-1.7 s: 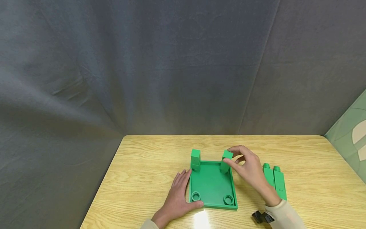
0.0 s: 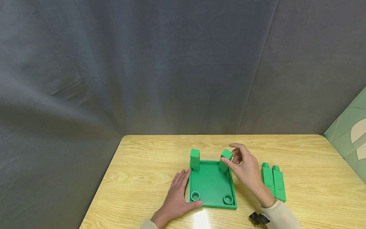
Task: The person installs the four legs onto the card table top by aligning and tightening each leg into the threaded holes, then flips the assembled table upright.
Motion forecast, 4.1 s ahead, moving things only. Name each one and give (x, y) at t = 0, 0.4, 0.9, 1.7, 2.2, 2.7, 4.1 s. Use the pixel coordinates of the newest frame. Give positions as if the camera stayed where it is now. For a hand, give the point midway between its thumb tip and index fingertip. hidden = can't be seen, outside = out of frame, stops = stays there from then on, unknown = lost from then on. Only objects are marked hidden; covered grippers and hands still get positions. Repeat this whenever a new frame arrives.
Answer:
green table leg: (268, 179) (268, 179) (268, 179) (268, 179) (268, 179) (268, 179) (259, 178)
right hand: (230, 153) (230, 152) (230, 155) (230, 152) (252, 152) (268, 167) (264, 180)

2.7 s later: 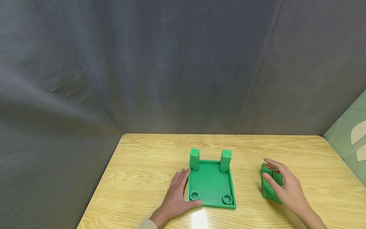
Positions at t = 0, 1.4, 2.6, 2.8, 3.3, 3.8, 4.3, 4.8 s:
green table leg: (266, 183) (260, 179) (258, 178) (256, 176) (256, 173) (257, 173) (263, 173) (251, 172)
right hand: (267, 167) (263, 180) (261, 183) (263, 183) (269, 178) (270, 172) (271, 168) (258, 167)

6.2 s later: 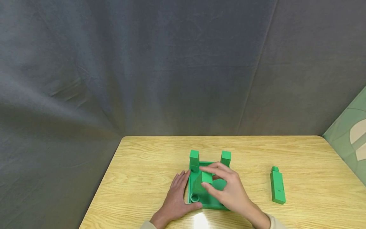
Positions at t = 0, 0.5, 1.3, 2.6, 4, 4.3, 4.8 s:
green table leg: (203, 182) (199, 189) (196, 192) stops
left hand: (200, 185) (199, 187) (195, 192) stops
right hand: (205, 177) (200, 184) (196, 190) (196, 188) (196, 186) (196, 189) (194, 189)

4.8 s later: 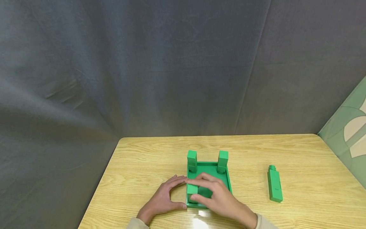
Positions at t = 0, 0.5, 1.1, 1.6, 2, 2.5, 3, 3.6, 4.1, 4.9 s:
right hand: (192, 189) (195, 187) (193, 187) (194, 188) (195, 190) (194, 187) (194, 189) (199, 185) (237, 179) (272, 181)

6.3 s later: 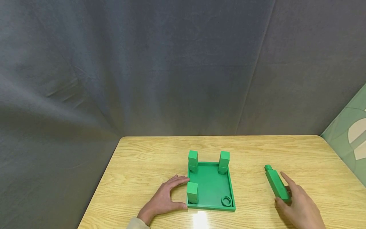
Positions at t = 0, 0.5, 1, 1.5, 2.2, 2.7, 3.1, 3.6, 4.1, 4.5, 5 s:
green table leg: (277, 183) (277, 181) (283, 185) (278, 186) (246, 191) (232, 194) stops
right hand: (283, 186) (290, 182) (294, 182) (287, 181) (251, 183) (236, 189) (232, 190) stops

